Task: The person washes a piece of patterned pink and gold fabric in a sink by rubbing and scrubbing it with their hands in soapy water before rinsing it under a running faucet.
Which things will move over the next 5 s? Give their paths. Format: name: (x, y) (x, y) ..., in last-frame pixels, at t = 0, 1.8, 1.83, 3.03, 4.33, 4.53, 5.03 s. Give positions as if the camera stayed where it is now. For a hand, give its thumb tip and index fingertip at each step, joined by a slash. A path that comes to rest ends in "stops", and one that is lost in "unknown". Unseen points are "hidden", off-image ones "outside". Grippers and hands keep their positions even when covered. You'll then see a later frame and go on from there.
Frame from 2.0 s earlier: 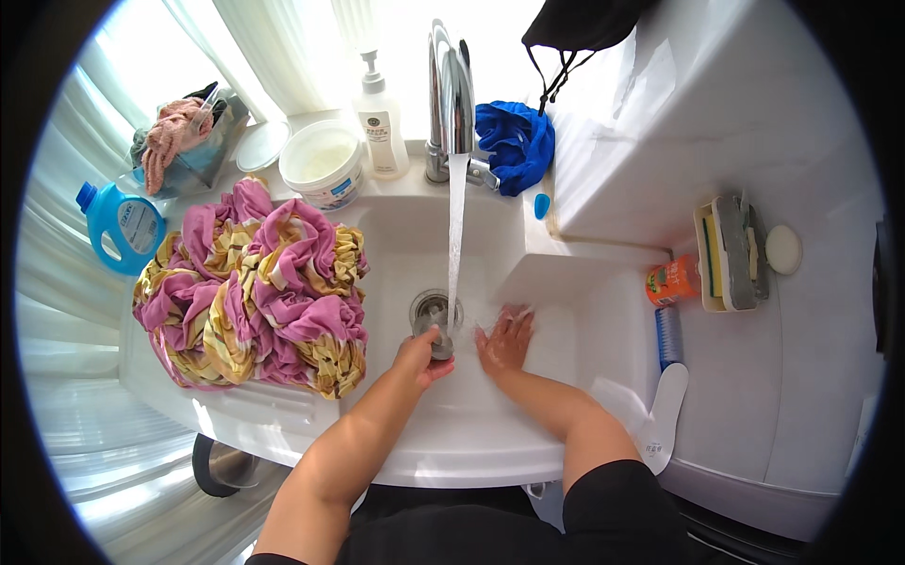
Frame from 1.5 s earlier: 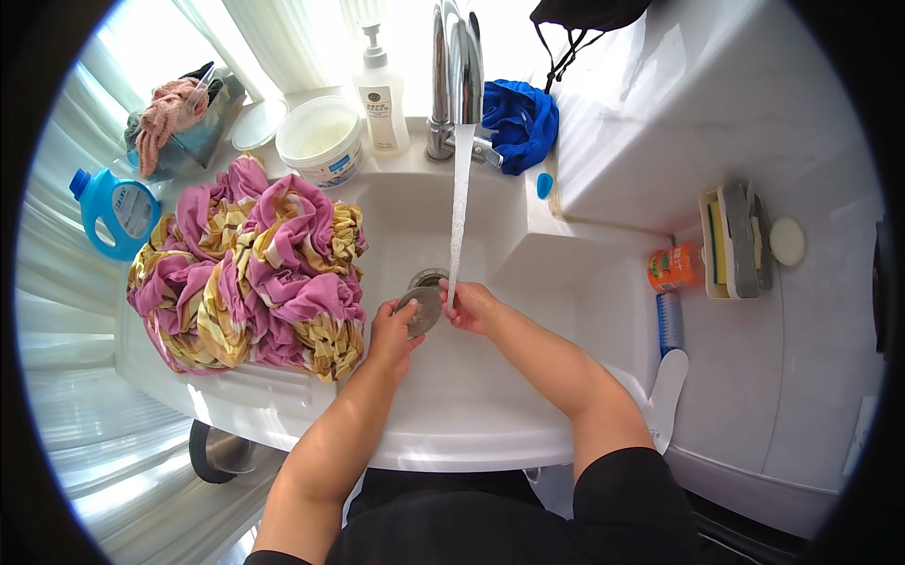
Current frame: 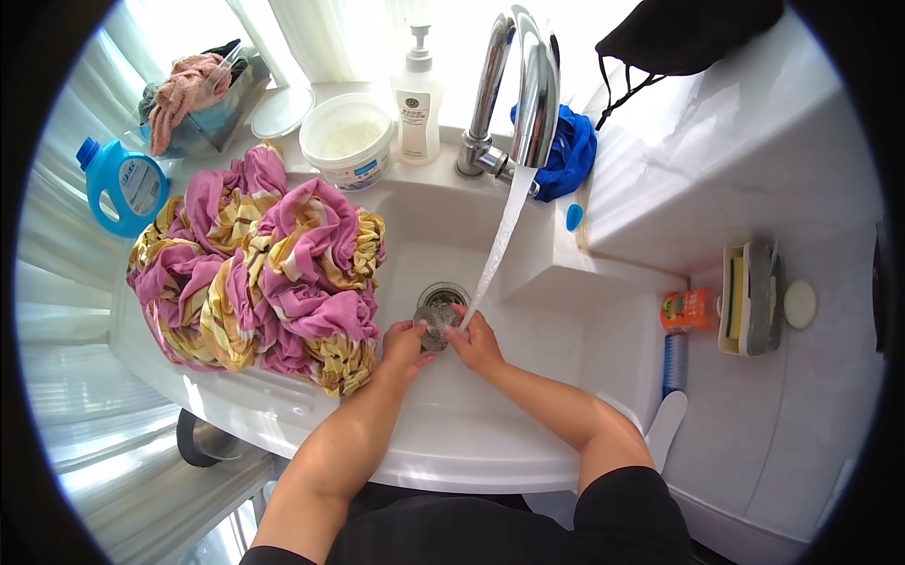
round metal sink drain stopper: (436, 326) (449, 296) (453, 296) hidden hidden hidden hidden
pink and gold patterned fabric: (260, 275) (260, 275) (260, 275) (318, 286) (326, 287) (327, 287) (338, 295)
left hand: (423, 320)/(421, 324) (454, 377)/(446, 352) (452, 382)/(446, 357) (356, 347)/(337, 288) (263, 217)/(301, 215) (276, 200)/(302, 205) (429, 387)/(440, 333)
right hand: (445, 331)/(454, 306) (425, 332)/(437, 307) (425, 331)/(435, 309) (514, 346)/(545, 305) (450, 341)/(453, 286) (459, 341)/(451, 324) (557, 318)/(556, 333)

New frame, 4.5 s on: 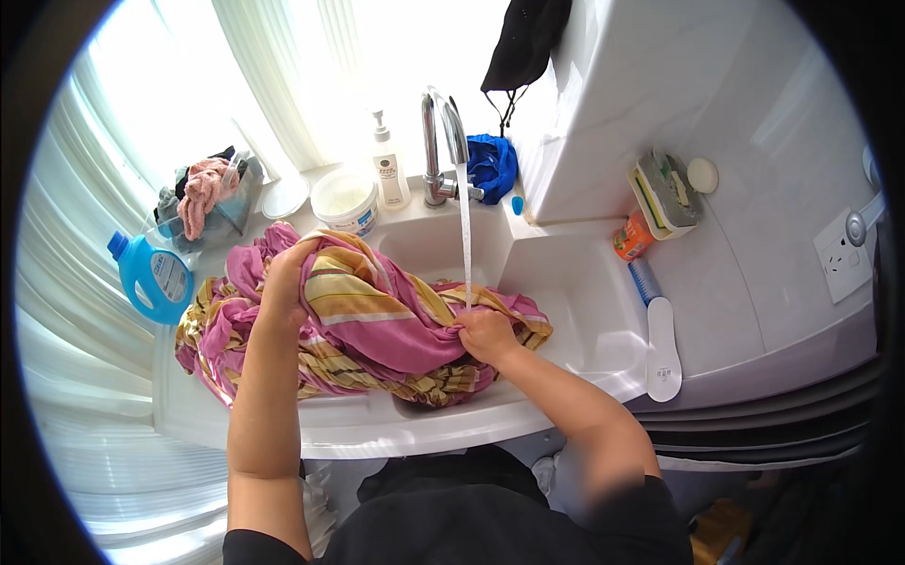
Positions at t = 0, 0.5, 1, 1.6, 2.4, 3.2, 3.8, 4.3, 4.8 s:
pink and gold patterned fabric: (353, 322) (363, 325) (371, 314) (363, 338) (368, 343) (362, 347) (362, 344) (363, 346) (369, 345)
left hand: (316, 240)/(333, 242) (457, 363)/(450, 316) (251, 262)/(257, 264) (436, 322)/(437, 266) (402, 335)/(405, 310) (401, 340)/(408, 311) (402, 343)/(410, 313) (404, 344)/(415, 307) (399, 348)/(415, 322)
right hand: (467, 325)/(457, 316) (529, 274)/(532, 285) (535, 286)/(555, 293) (480, 320)/(476, 314) (465, 322)/(461, 291) (474, 262)/(477, 251) (446, 303)/(451, 295) (465, 291)/(474, 276) (507, 337)/(500, 300)

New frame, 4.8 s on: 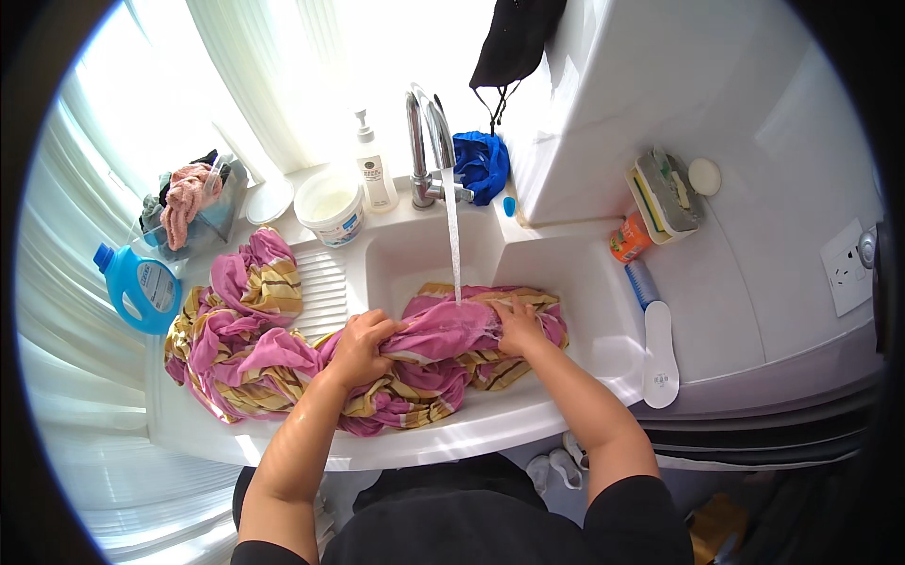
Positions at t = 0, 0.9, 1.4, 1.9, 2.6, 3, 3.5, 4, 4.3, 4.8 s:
pink and gold patterned fabric: (361, 350) (355, 338) (340, 342) (354, 340) (366, 342) (359, 343) (357, 338) (336, 327) stops
left hand: (389, 357)/(406, 330) (324, 314)/(321, 284) (259, 325)/(251, 292) (328, 332)/(320, 298) (366, 303)/(354, 286) (419, 351)/(373, 285) (313, 327)/(314, 288) (255, 298)/(253, 276) (303, 294)/(294, 281) (323, 297)/(309, 284)
right hand: (501, 341)/(494, 303) (472, 351)/(474, 309) (450, 348)/(454, 313) (560, 282)/(561, 293) (469, 364)/(469, 334) (442, 289)/(459, 289) (474, 332)/(475, 296) (452, 288)/(426, 286) (513, 269)/(503, 251) (470, 346)/(469, 341)

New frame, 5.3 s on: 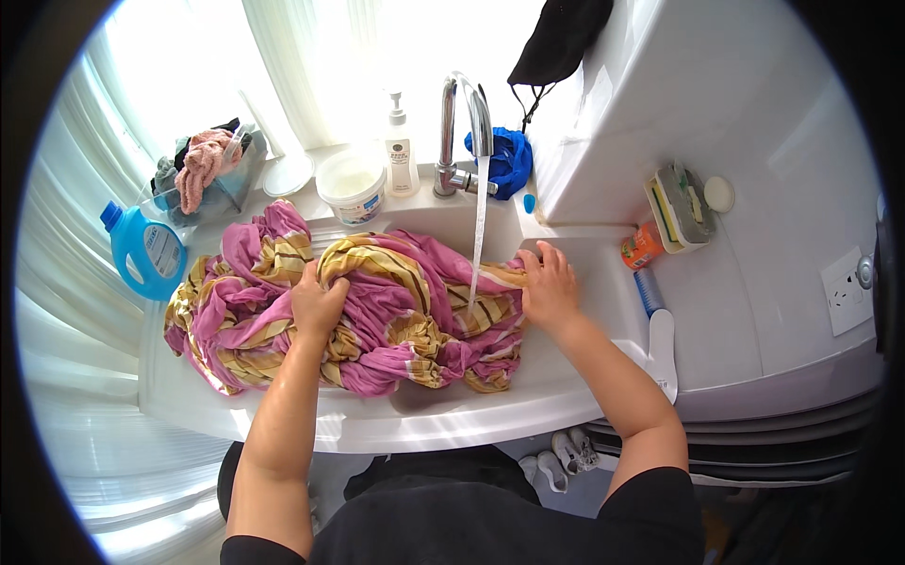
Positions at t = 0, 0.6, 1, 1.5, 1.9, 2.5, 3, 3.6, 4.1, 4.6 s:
pink and gold patterned fabric: (346, 308) (340, 312) (366, 294) (358, 299) (396, 295) (353, 315) (348, 283) (350, 301) (357, 310) (348, 309)
left hand: (339, 278)/(325, 262) (344, 275)/(306, 245) (448, 314)/(453, 266) (357, 213)/(387, 223) (400, 263)/(404, 265) (418, 371)/(434, 307) (285, 239)/(289, 207) (416, 344)/(405, 337) (362, 311)/(347, 310) (423, 355)/(413, 340)
right hand: (523, 285)/(515, 265) (474, 323)/(473, 322) (556, 214)/(549, 208) (496, 331)/(498, 303) (656, 228)/(641, 215) (473, 341)/(464, 322) (489, 274)/(484, 251) (497, 356)/(484, 344) (501, 299)/(517, 260) (510, 327)/(500, 326)

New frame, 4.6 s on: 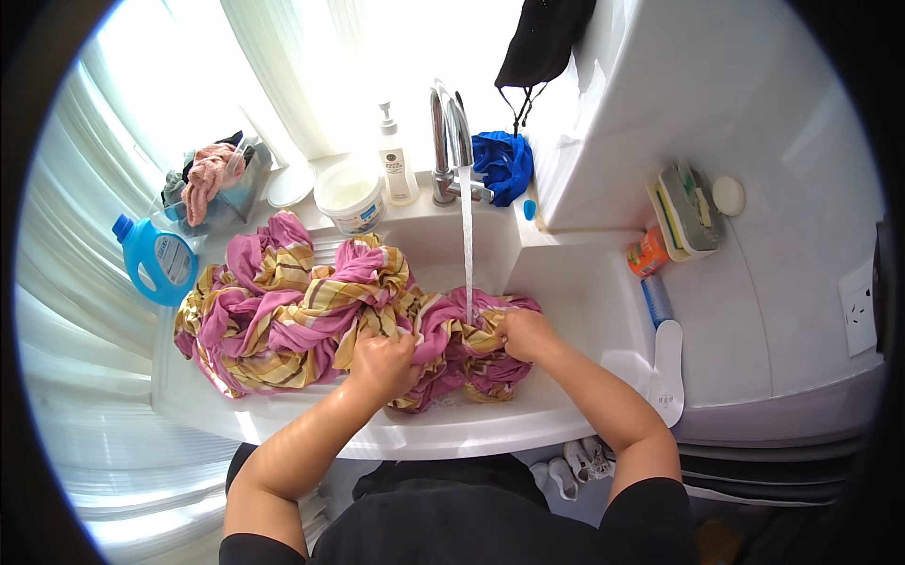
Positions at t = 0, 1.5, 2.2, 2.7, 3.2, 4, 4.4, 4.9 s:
pink and gold patterned fabric: (346, 318) (356, 318) (365, 325) (355, 309) (351, 315) (366, 324) (357, 326) (344, 323)
left hand: (419, 364)/(409, 350) (455, 395)/(459, 359) (409, 357)/(402, 348) (281, 293)/(300, 271) (415, 380)/(397, 368) (466, 327)/(444, 297) (462, 289)/(447, 293) (477, 354)/(463, 338)
right hand: (511, 337)/(501, 336) (583, 272)/(571, 264) (507, 380)/(492, 325) (460, 283)/(458, 269) (475, 371)/(466, 340) (542, 328)/(545, 314) (494, 318)/(499, 310) (471, 391)/(472, 351)

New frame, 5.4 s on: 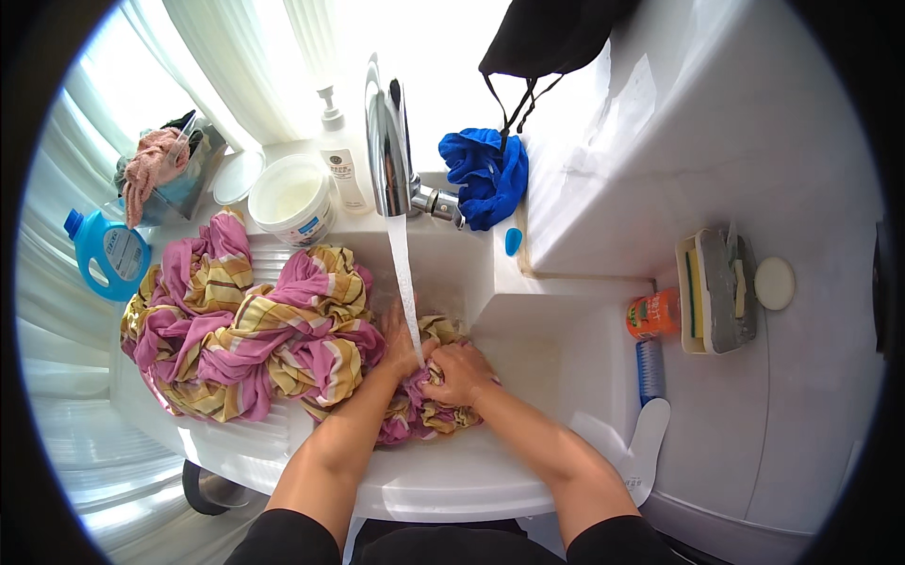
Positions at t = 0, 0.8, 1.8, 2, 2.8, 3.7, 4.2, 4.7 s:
pink and gold patterned fabric: (287, 336) (283, 345) (281, 343) (284, 337) (284, 344) (290, 345) (317, 353) (327, 351)
left hand: (427, 329)/(420, 309) (430, 358)/(421, 357) (453, 362)/(444, 369) (449, 372)/(434, 381) (402, 366)/(387, 363) (451, 370)/(434, 371) (424, 336)/(420, 336) (481, 381)/(475, 360)
right hand: (428, 386)/(436, 365) (433, 376)/(443, 361) (446, 394)/(452, 368) (442, 413)/(448, 384) (419, 380)/(425, 352) (436, 405)/(447, 373) (532, 385)/(554, 370) (497, 380)/(504, 348)

